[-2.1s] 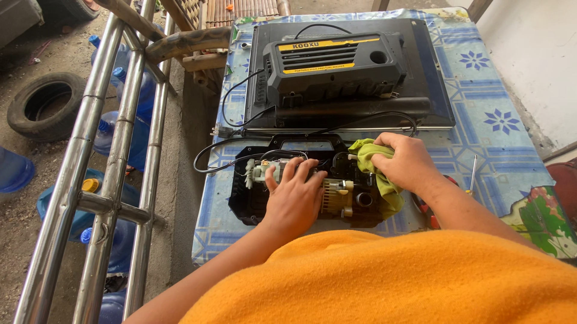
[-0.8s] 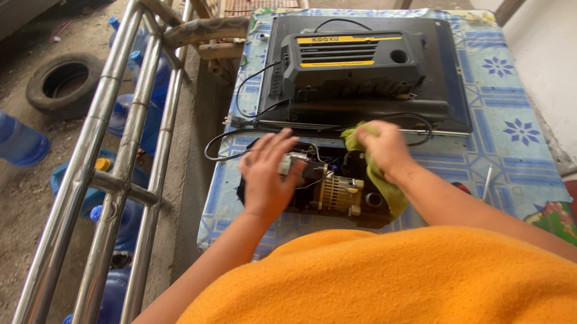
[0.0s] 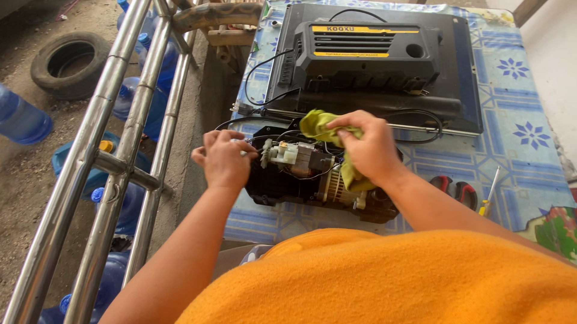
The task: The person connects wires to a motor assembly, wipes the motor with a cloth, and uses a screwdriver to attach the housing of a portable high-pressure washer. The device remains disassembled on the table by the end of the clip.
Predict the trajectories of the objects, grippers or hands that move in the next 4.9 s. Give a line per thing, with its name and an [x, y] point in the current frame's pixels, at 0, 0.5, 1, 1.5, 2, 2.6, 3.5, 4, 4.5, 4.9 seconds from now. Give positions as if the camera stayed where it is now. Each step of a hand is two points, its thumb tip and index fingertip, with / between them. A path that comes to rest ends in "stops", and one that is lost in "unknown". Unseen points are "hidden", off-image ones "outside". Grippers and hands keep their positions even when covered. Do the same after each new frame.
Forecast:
green cloth: [334, 140] [401, 154] [442, 178] [407, 156] [354, 166] [365, 175] [289, 193] [290, 192] [329, 213] [332, 208]
washer base with motor assembly: [320, 173] [327, 172] [327, 172] [327, 172] [322, 171] [353, 155] [352, 153] [351, 155] [347, 160] [345, 157]
left hand: [253, 156]/[253, 153] [289, 66]/[292, 70] [168, 80]/[135, 62] [242, 147]/[224, 153] [251, 174]/[252, 186] [281, 168]/[281, 181] [280, 168]/[278, 186] [281, 170]/[279, 185] [279, 172]/[283, 159] [288, 186]/[282, 177]
right hand: [343, 130]/[333, 126] [407, 100]/[401, 71] [434, 121]/[427, 115] [403, 142]/[406, 121] [356, 187]/[345, 176] [301, 195]/[295, 175] [296, 192]/[291, 184] [303, 194]/[293, 186] [327, 223]/[329, 212] [330, 219]/[331, 207]

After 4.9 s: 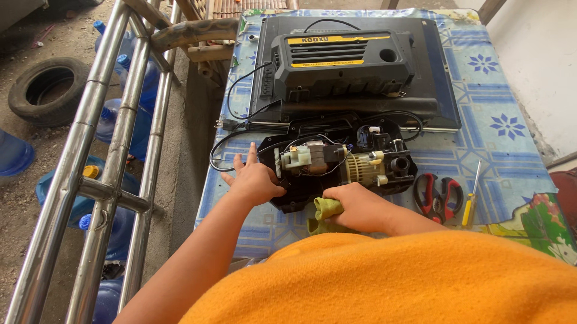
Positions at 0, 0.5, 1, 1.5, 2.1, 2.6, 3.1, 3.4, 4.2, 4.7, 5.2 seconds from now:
green cloth: [326, 212] [329, 213] [284, 200] [376, 190] [423, 189] [412, 140] [369, 138] [359, 151] [348, 144] [440, 147] [412, 168]
washer base with motor assembly: [335, 162] [338, 160] [341, 155] [334, 156] [348, 160] [349, 156] [341, 166] [338, 163] [330, 156] [335, 158] [337, 163]
left hand: [282, 194]/[275, 185] [292, 196]/[279, 193] [284, 162]/[273, 156] [284, 162]/[275, 155] [311, 162]/[278, 127] [299, 162]/[261, 140] [296, 154]/[265, 135] [295, 154]/[268, 139] [294, 152]/[273, 142] stops
right hand: [326, 223]/[325, 211] [325, 227]/[328, 202] [291, 211]/[280, 194] [369, 175]/[352, 160] [429, 167]/[420, 166] [416, 150]/[405, 133] [382, 145]/[373, 136] [349, 135]/[347, 132] [338, 122]/[335, 123] [442, 120]/[441, 124] [402, 139]/[398, 147]

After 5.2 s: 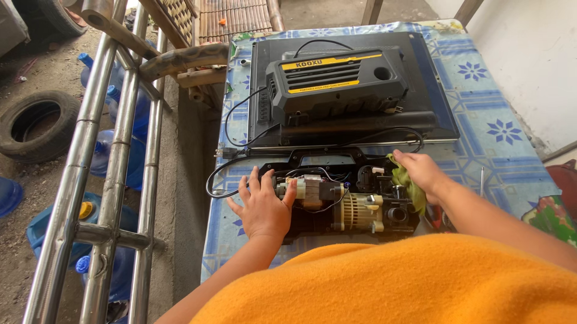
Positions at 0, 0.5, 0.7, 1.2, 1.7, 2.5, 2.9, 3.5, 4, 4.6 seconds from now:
green cloth: [408, 182] [428, 235] [422, 221] [425, 234] [365, 221] [459, 187] [466, 69] [390, 167] [387, 170] [473, 134]
black and yellow washer housing cover: [335, 84] [335, 84] [335, 84] [335, 84] [335, 84] [341, 79] [342, 93] [362, 153] stops
washer base with motor assembly: [335, 198] [337, 203] [341, 201] [356, 210] stops
left hand: [293, 182]/[269, 173] [290, 181]/[267, 172] [291, 178]/[268, 169] [263, 176]/[239, 167] [229, 187]/[224, 184] [297, 71]/[293, 86] [305, 122]/[278, 109] [327, 194]/[296, 157] [323, 198]/[293, 157] [329, 99]/[329, 76]
right hand: [394, 154]/[392, 161] [424, 210]/[423, 210] [418, 191]/[412, 177] [424, 226]/[414, 210] [377, 231]/[362, 228] [469, 158]/[470, 142] [470, 28]/[476, 15] [372, 93]/[376, 98] [385, 104]/[388, 102] [515, 85]/[520, 90]

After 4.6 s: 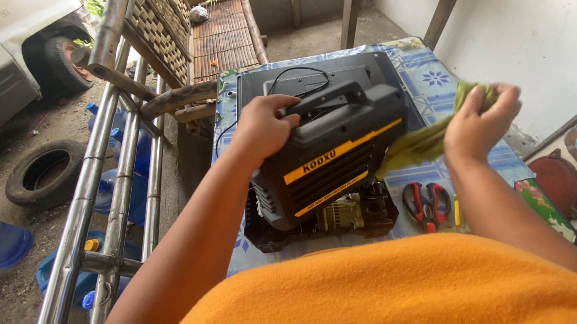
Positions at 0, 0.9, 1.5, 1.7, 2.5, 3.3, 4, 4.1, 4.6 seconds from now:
green cloth: [433, 137] [406, 184] stops
black and yellow washer housing cover: [326, 157] [308, 152] [312, 159] [312, 158] [311, 160] [303, 123] [259, 124] [260, 130] [267, 161]
yellow-handled screwdriver: [457, 212] [457, 212] [445, 186] [448, 174] [437, 142] [431, 118] [397, 120] [405, 125] [372, 126]
left hand: [299, 118]/[297, 99] [285, 187]/[295, 176] [289, 205]/[288, 197] [292, 202]/[285, 203] [332, 199]/[335, 156] [285, 114]/[283, 92] [201, 122]/[215, 123] [199, 126]/[212, 124] [211, 147]/[219, 144]
right hand: [463, 92]/[470, 95] [458, 199]/[465, 194] [452, 213]/[457, 195] [457, 209]/[466, 190] [428, 164]/[439, 163] [429, 141]/[426, 147] [421, 140]/[418, 128] [429, 121]/[429, 114] [395, 105]/[387, 103]

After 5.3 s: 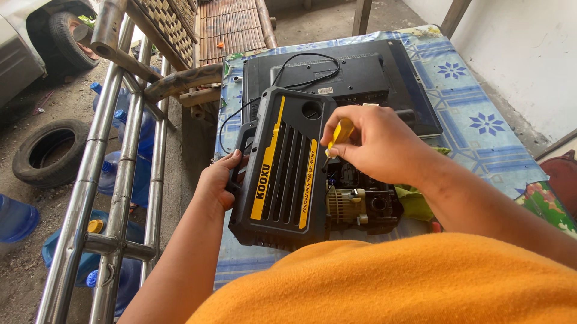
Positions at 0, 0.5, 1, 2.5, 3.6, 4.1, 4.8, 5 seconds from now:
black and yellow washer housing cover: [284, 169] [288, 166] [293, 160] [292, 158] [296, 158] [306, 163] [293, 157] [279, 168]
yellow-handled screwdriver: [337, 140] [349, 144] [369, 162] [398, 113] [344, 121] [338, 148] [435, 104] [474, 153]
left hand: [236, 150]/[245, 154] [235, 141]/[244, 144] [240, 120]/[248, 124] [240, 122]/[249, 122] [265, 114]/[272, 111] [271, 118]/[277, 113] [236, 131]/[244, 136] [232, 155]/[234, 157]
right hand: [328, 149]/[328, 141] [333, 134]/[341, 133] [368, 158]/[361, 144] [397, 98]/[397, 94] [360, 113]/[357, 115] [342, 162]/[336, 166] [424, 143]/[413, 128] [452, 181]/[445, 167]

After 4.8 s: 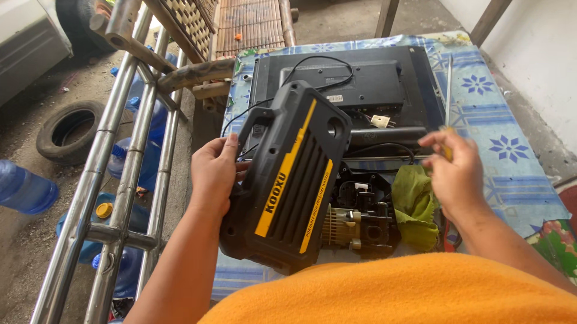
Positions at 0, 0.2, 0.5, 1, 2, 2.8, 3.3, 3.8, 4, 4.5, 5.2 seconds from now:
black and yellow washer housing cover: [287, 176] [275, 180] [271, 188] [265, 193] [278, 198] [278, 198] [278, 198] [278, 198] [278, 198] [278, 198] [260, 202]
yellow-handled screwdriver: [448, 121] [488, 173] [488, 185] hidden hidden hidden hidden hidden hidden hidden [293, 104]
table with blue patterned cover: [487, 162] [487, 162] [487, 162] [487, 162] [487, 162] [410, 161] [404, 170] [422, 160] [417, 163] [425, 173] [425, 173]
left hand: [234, 137]/[244, 142] [231, 159]/[233, 160] [234, 183]/[234, 183] [228, 186]/[235, 186] [207, 175]/[211, 183] [199, 201]/[214, 219] [202, 206]/[220, 222] [201, 232]/[214, 246] [190, 238]/[202, 252] [164, 249]/[171, 253] [254, 243]/[217, 287]
right hand: [433, 161]/[422, 145] [461, 201]/[455, 185] [460, 209]/[467, 197] [511, 223]/[514, 216] [547, 247]/[562, 249] [516, 212]/[535, 233] [511, 201]/[525, 221] [518, 196]/[533, 210] [517, 199]/[528, 213] [472, 182]/[478, 189] [298, 127]/[297, 126]

